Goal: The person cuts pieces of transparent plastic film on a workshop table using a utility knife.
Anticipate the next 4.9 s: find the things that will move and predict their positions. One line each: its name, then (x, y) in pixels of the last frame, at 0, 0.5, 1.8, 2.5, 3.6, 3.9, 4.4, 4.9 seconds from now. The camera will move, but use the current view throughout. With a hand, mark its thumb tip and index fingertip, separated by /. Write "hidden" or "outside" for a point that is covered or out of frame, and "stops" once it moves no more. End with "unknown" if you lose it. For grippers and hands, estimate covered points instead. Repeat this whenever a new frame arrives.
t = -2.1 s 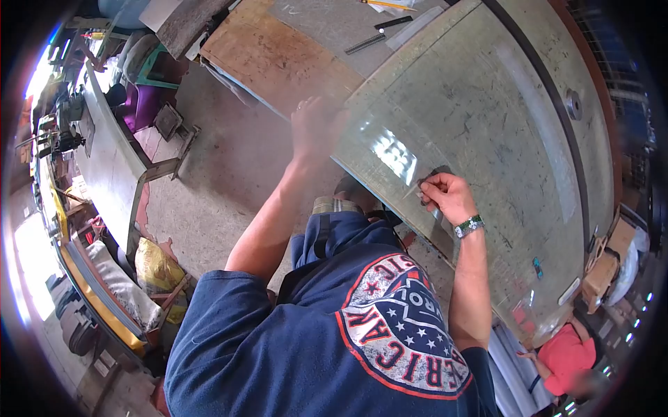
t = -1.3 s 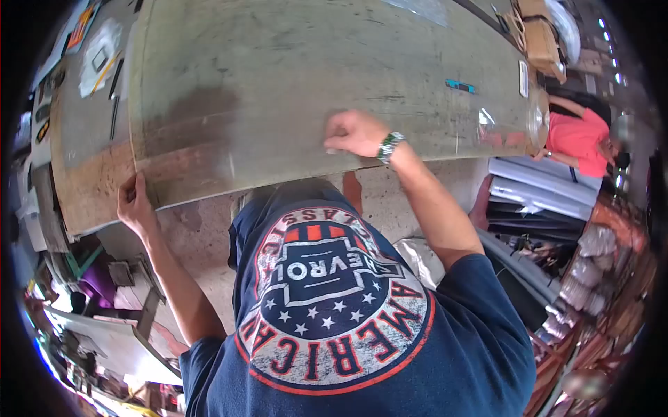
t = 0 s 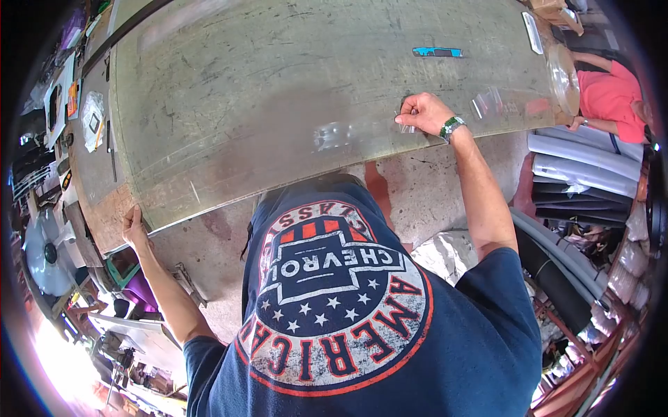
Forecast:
blue utility knife: (437, 52) (437, 52) (430, 51) (473, 77) (409, 138) (412, 141) (416, 112) (403, 78)
transparent plastic film strip: (266, 158) (263, 154) (275, 147) (273, 154) (264, 157) (268, 157) (253, 158) (238, 167)
left hand: (136, 206)/(136, 207) (135, 204)/(137, 207) (373, 121)/(392, 113) (370, 119)/(391, 113) (367, 120)/(391, 112) (366, 121)/(390, 112) (364, 109)/(381, 96) (334, 120)/(328, 113)
right hand: (397, 121)/(407, 119) (398, 122)/(411, 116) (448, 55)/(446, 46) (464, 63)/(456, 78) (395, 121)/(392, 119) (393, 124)/(394, 127) (419, 119)/(432, 105) (410, 89)/(418, 72)

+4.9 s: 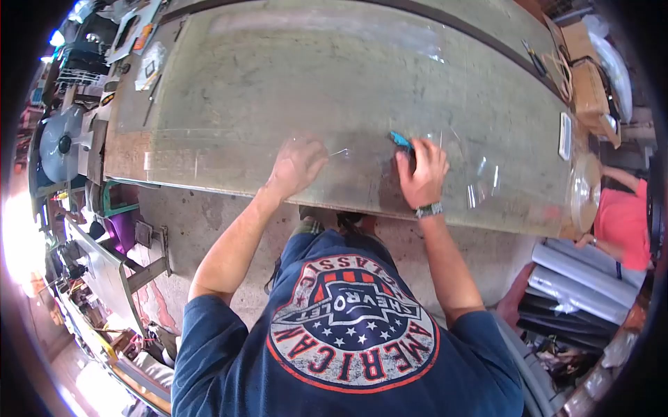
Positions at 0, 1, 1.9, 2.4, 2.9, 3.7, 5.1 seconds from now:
blue utility knife: (404, 144) (413, 150) (413, 150) (413, 150) (408, 144) (431, 161) (455, 99)
transparent plastic film strip: (235, 165) (299, 42) (329, 28) (329, 28) (329, 28) (329, 28) hidden
transparent plastic film strip: (475, 179) (475, 179) (475, 179) (475, 179) (475, 179) (458, 178) (234, 165)
left hand: (323, 160)/(320, 151) (203, 44)/(201, 48) (189, 23)/(193, 23) (222, 20)/(210, 3) (275, 72)/(275, 52) (394, 162)/(391, 153) (147, 162)/(139, 156)
right hand: (400, 155)/(414, 141) (448, 39)/(444, 43) (475, 58)/(480, 63) (438, 124)/(444, 121) (412, 147)/(418, 135) (425, 172)/(431, 165) (247, 170)/(250, 168)

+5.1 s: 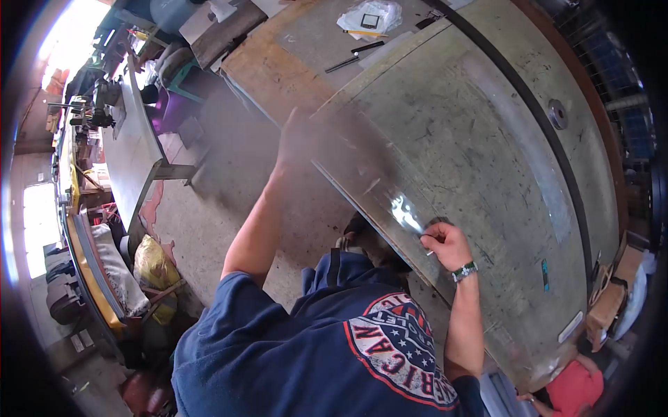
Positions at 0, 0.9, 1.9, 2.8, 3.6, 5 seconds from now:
transparent plastic film strip: (381, 193) (379, 176) (412, 227) (424, 240) (429, 230) (435, 243)
left hand: (325, 129)/(317, 112) (321, 118)/(312, 108) (315, 115)/(310, 106) (312, 110)/(308, 104) (308, 106)/(303, 99) (478, 294)/(489, 303)
right hand: (423, 239)/(425, 237) (436, 242)/(437, 244) (465, 290)/(467, 290) (489, 311)/(492, 314) (490, 310)/(503, 311) (544, 282)/(549, 276)

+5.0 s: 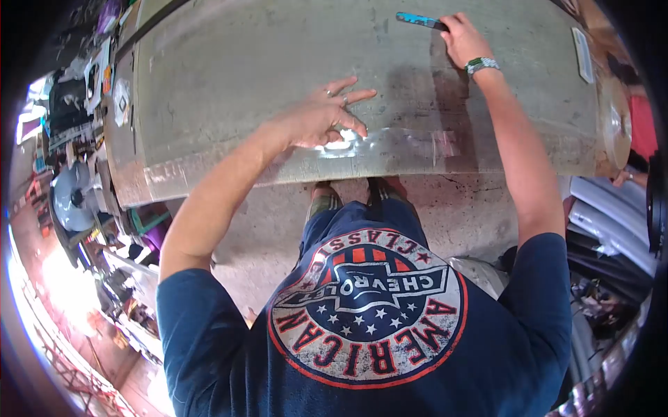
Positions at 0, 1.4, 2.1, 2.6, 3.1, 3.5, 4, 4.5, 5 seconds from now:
blue utility knife: (426, 21) (370, 172) (369, 166) (398, 211) (393, 98) (403, 106) stops
transparent plastic film strip: (240, 156) (244, 153) (247, 155) (243, 147) (223, 156) (221, 157) (261, 67) (262, 2) (265, 2)
left hand: (334, 140)/(363, 133) (332, 140)/(361, 134) (333, 135)/(365, 131) (327, 136)/(360, 134) (310, 142)/(303, 126) (280, 118)/(273, 110) (175, 128)/(173, 123) (157, 32)/(155, 38) (150, 37)/(151, 38)
right hand: (445, 31)/(441, 19) (348, 153)/(351, 144) (345, 145)/(349, 139) (374, 195)/(378, 177) (398, 116)/(410, 99) (282, 112)/(289, 108) outside outside outside

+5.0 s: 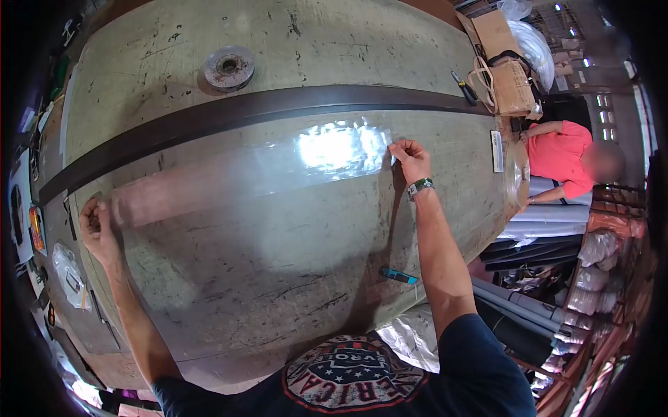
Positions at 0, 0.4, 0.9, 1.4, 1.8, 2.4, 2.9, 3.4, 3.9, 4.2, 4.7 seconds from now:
blue utility knife: (400, 276) (400, 276) (398, 272) (433, 222) stops
transparent plastic film strip: (250, 170) (266, 152) (266, 152) hidden hidden hidden hidden hidden hidden hidden hidden
transparent plastic film strip: (443, 268) (443, 268) (443, 268) (432, 297) (428, 321) (426, 294) (376, 338) (264, 324) (323, 341) (282, 396) (237, 355)
left hand: (98, 206)/(96, 201) (57, 242)/(61, 222) (385, 303)/(384, 292) (366, 344)/(362, 349) (331, 381)/(323, 387) (292, 347)/(288, 339) (250, 392)/(234, 385) (195, 396)/(193, 393) (288, 358)/(296, 354) (191, 408)/(187, 396) (163, 387)/(159, 386)
right hand: (392, 146)/(394, 144) (430, 162)/(429, 156) (406, 280)/(411, 274) (441, 226)/(441, 220) (426, 337)/(415, 319) (474, 272)/(473, 270) (449, 292)/(447, 288) (372, 318)/(376, 318) (341, 363)/(342, 356) (344, 384)/(342, 373) (339, 342)/(341, 340)

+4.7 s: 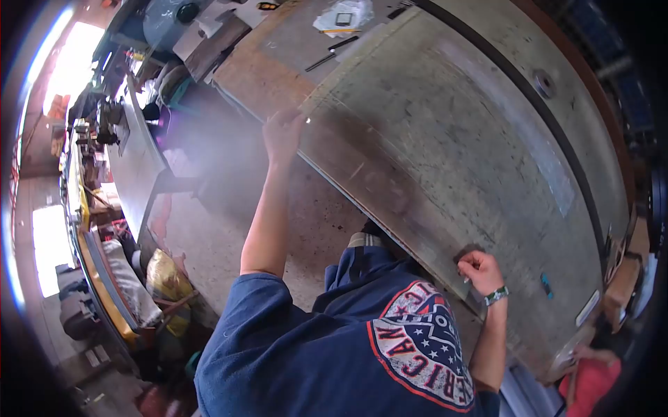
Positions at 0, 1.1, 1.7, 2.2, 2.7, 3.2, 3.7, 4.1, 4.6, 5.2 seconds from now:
blue utility knife: (547, 286) (547, 286) (547, 286) (547, 286) (547, 286) (547, 286) (545, 282) (540, 285) (536, 334) (475, 302)
transparent plastic film strip: (381, 188) (384, 186) (429, 231) (437, 232) (453, 245) (436, 233) (458, 249) (460, 253) (436, 233) hidden
left hand: (303, 116)/(295, 114) (312, 114)/(297, 106) (313, 112)/(299, 107) (304, 108)/(295, 106) (318, 98)/(304, 89) (481, 278)/(493, 289) stops
right hand: (461, 265)/(461, 266) (469, 279)/(470, 279) (490, 297)/(490, 300) (489, 294)/(494, 300) (491, 295)/(500, 300) (490, 296)/(500, 296) (547, 289)/(553, 282) (542, 296)/(546, 296) (548, 328)/(538, 319) (487, 301)/(490, 291)

